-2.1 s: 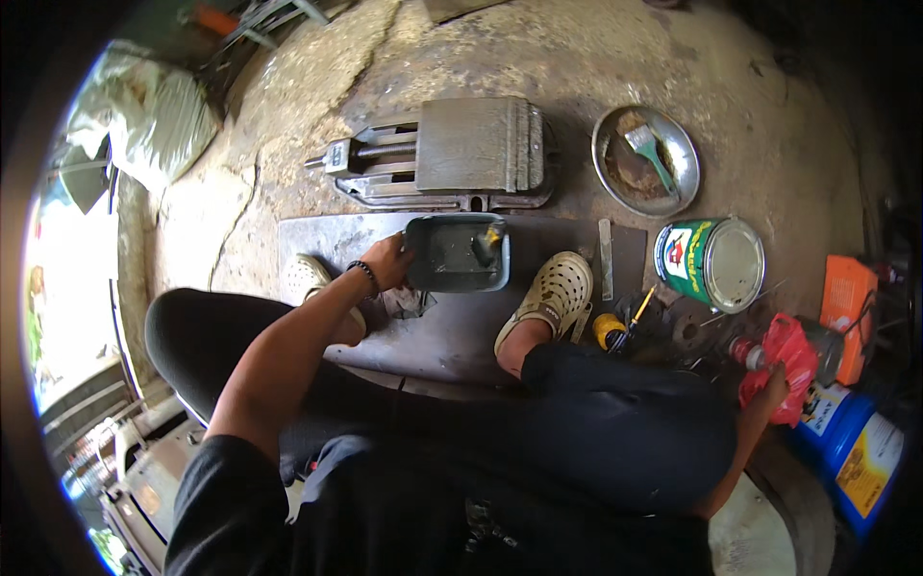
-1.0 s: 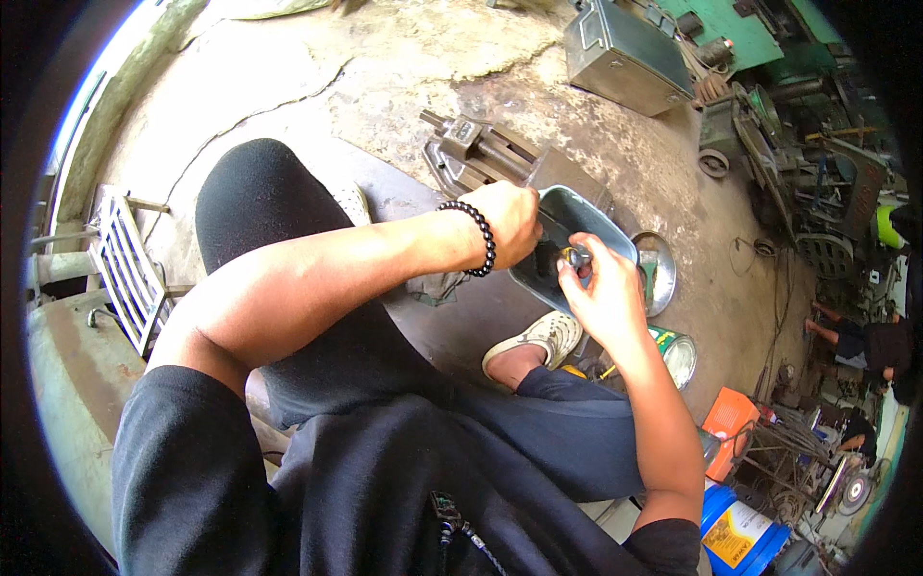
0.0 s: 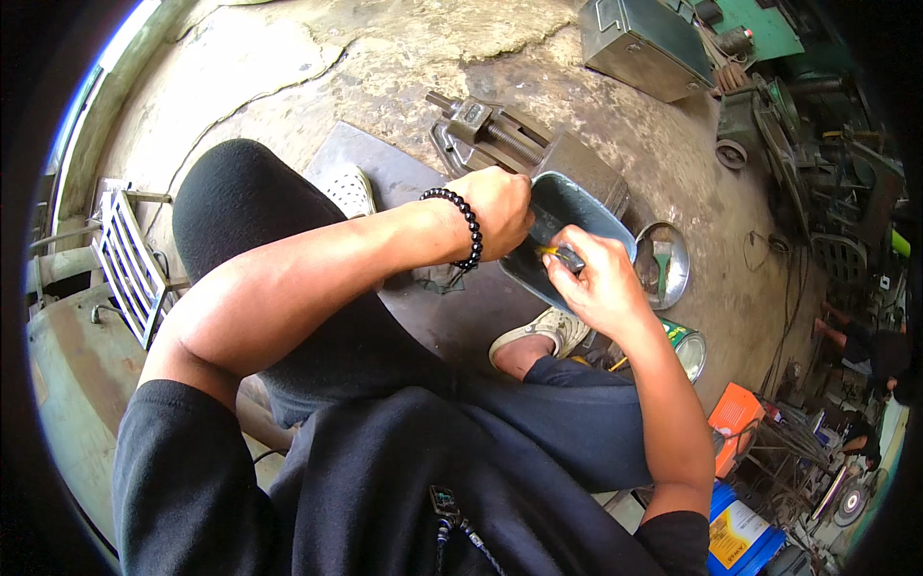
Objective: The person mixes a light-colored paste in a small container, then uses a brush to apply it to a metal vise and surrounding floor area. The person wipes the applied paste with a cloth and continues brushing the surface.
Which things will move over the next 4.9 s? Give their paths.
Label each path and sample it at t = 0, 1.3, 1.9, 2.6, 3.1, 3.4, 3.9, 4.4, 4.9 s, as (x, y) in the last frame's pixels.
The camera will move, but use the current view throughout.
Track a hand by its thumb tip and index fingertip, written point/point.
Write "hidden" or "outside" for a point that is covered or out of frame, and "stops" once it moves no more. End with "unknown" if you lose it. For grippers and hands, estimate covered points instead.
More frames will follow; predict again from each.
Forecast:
yellow and black handled paintbrush: (552, 252) (556, 248) (562, 248) (556, 247) (560, 256) (569, 258) (586, 257) (583, 251) (561, 259)
left hand: (518, 223)/(505, 203) (512, 224)/(499, 220) (513, 224)/(500, 219) (518, 221)/(507, 207) (522, 219)/(510, 203) (528, 215)/(506, 204) (520, 207)/(515, 185) (519, 206)/(509, 188) (517, 216)/(506, 200)
right hand: (554, 262)/(561, 251) (555, 256)/(569, 246) (555, 258)/(567, 250) (557, 251)/(566, 244) (557, 255)/(572, 249) (563, 258)/(578, 254) (575, 261)/(588, 257) (575, 259)/(589, 255) (558, 260)/(569, 255)

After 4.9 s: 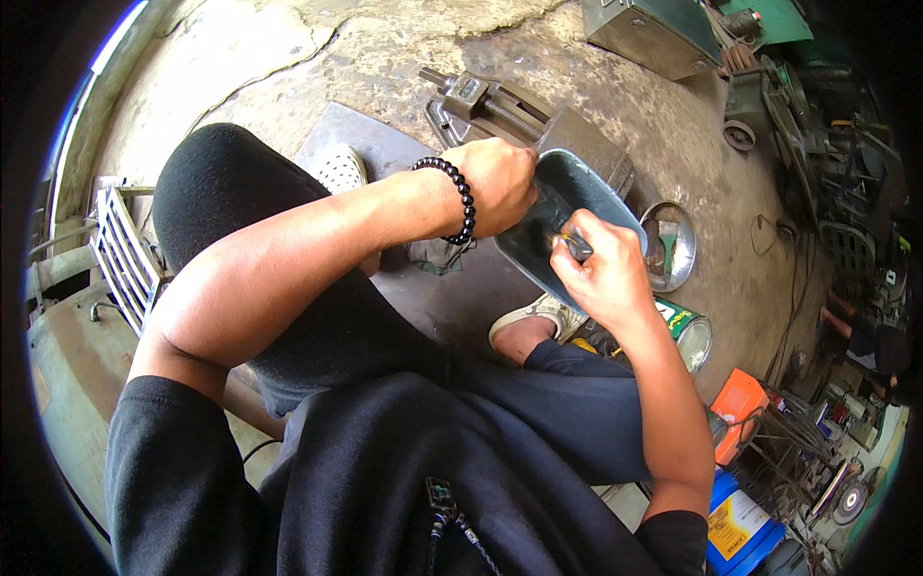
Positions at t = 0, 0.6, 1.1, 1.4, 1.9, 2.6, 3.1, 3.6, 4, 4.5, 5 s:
gray-green rectangular container: (564, 220) (561, 227) (562, 221) (566, 221) (568, 219) (566, 223) (562, 225) (545, 217) (525, 224) (509, 232) (463, 166)
yellow and black handled paintbrush: (565, 240) (563, 227) (559, 236) (579, 230) (567, 218) (564, 218) (556, 226) (540, 248) (533, 247) (512, 244) (497, 183)
left hand: (519, 197)/(507, 181) (515, 206)/(504, 185) (510, 205)/(498, 195) (517, 197)/(509, 178) (522, 199)/(510, 179) (520, 202)/(506, 184) (516, 204)/(501, 184) (494, 198)/(484, 176) (468, 209)/(456, 194) (442, 226)/(438, 200) (407, 130)/(382, 123)
right hand: (561, 243)/(573, 238) (558, 234)/(570, 227) (554, 245)/(564, 234) (573, 239)/(588, 236) (561, 224)/(569, 216) (558, 225)/(570, 220) (549, 229)/(557, 220) (541, 253)/(545, 240) (521, 257)/(530, 243) (499, 256)/(506, 235) (469, 186)/(479, 174)

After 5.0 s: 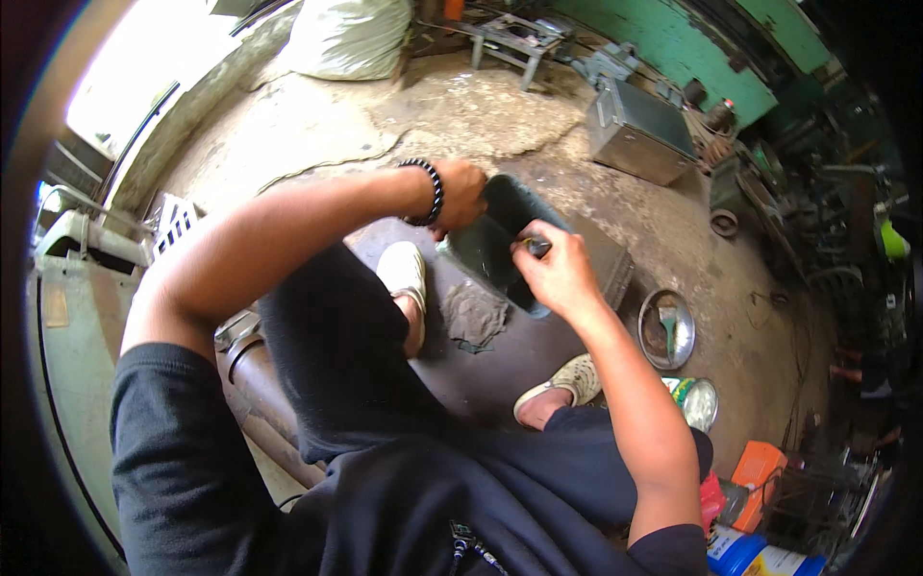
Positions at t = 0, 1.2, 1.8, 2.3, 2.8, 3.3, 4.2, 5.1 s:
gray-green rectangular container: (508, 242) (421, 222) stops
yellow and black handled paintbrush: (532, 248) (454, 226) (459, 222) (459, 215) (444, 222) (448, 218) (460, 211) (474, 217)
left hand: (473, 212)/(455, 207) (394, 207)/(386, 212) (395, 205)/(383, 219) (394, 212)/(388, 211) stops
right hand: (515, 247)/(520, 243) (464, 224)/(468, 225) (473, 216)/(478, 218) (471, 209)/(475, 210) (480, 227)/(451, 220) (487, 221)/(457, 216) (476, 213)/(473, 204) (490, 200)/(492, 206)

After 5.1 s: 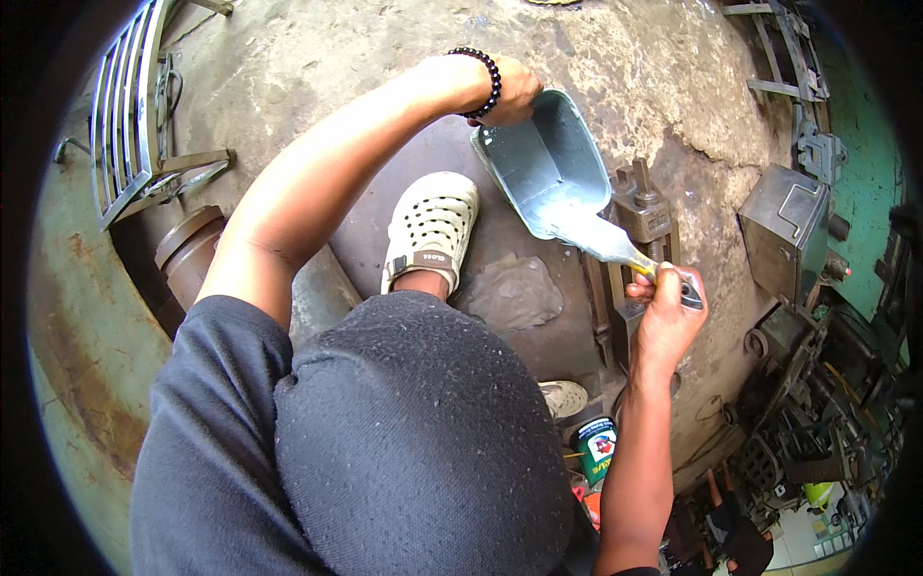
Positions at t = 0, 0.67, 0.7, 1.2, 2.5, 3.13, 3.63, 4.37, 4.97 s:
yellow and black handled paintbrush: (626, 253) (597, 241) (597, 243) (599, 255) (634, 227) (653, 245) (649, 250) (645, 262) (638, 242)
right hand: (665, 263)/(657, 268) (626, 293)/(611, 267) (622, 297)/(607, 273) (621, 323)/(609, 293) (671, 233)/(674, 231) (693, 252)/(693, 254) (687, 257)/(687, 259) (685, 273)/(684, 276) (671, 249)/(674, 253)

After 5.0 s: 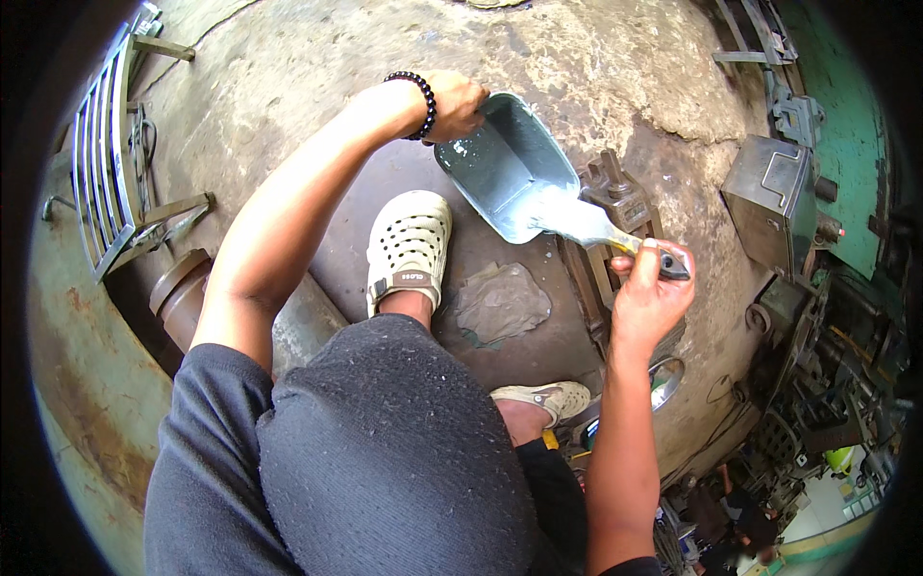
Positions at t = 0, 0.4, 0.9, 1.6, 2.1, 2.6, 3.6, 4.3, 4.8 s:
gray-green rectangular container: (506, 166) (505, 162) (520, 127) (559, 86) (563, 91) (563, 91) (570, 80) (572, 106) (572, 107)
yellow and black handled paintbrush: (611, 236) (632, 256) (711, 250) (776, 329) (822, 411) (805, 405) (657, 129) (636, 156) (636, 143)
left hand: (471, 117)/(461, 105) (470, 114)/(465, 103) (471, 77)/(460, 76) (508, 36)/(490, 47) (471, 8)/(440, 17) unknown
right hand: (647, 239)/(650, 242) (683, 270)/(677, 270) (726, 307)/(714, 294) (770, 407)/(766, 377) (799, 481)/(806, 451) (770, 436)/(779, 437) (678, 138)/(671, 131) (650, 167)/(650, 163) (655, 174)/(652, 150)

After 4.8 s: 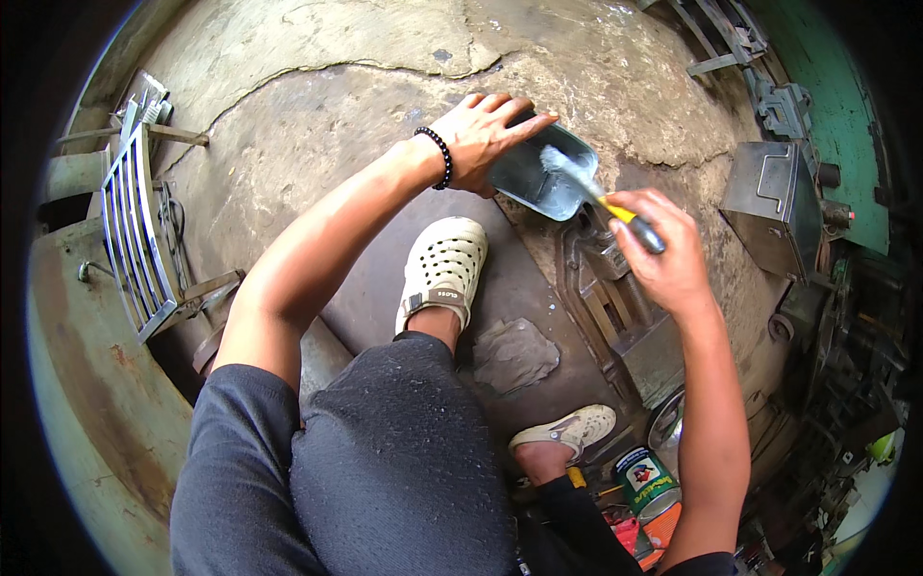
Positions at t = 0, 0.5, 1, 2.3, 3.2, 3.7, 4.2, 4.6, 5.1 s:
gray-green rectangular container: (542, 171) (544, 174) (544, 174) (547, 168) (476, 121) (438, 109) (665, 551) stops
yellow and black handled paintbrush: (600, 199) (604, 232) (635, 214) (640, 249) (706, 413) (763, 502) (754, 500) (766, 494) (766, 488)
left hand: (482, 181)/(554, 115) (482, 178)/(556, 115) (483, 181)/(559, 115) (487, 177)/(557, 110) (428, 147)/(439, 53) (415, 132)/(383, 55) (739, 42)/(725, 10) (565, 548)/(586, 538) (616, 487)/(612, 469)
right hand: (622, 224)/(615, 202) (649, 282)/(620, 248) (653, 234)/(651, 215) (668, 293)/(663, 257) (732, 441)/(720, 430) (754, 528)/(735, 529) (731, 529)/(734, 518) (738, 523)/(734, 517) (736, 527)/(756, 503)

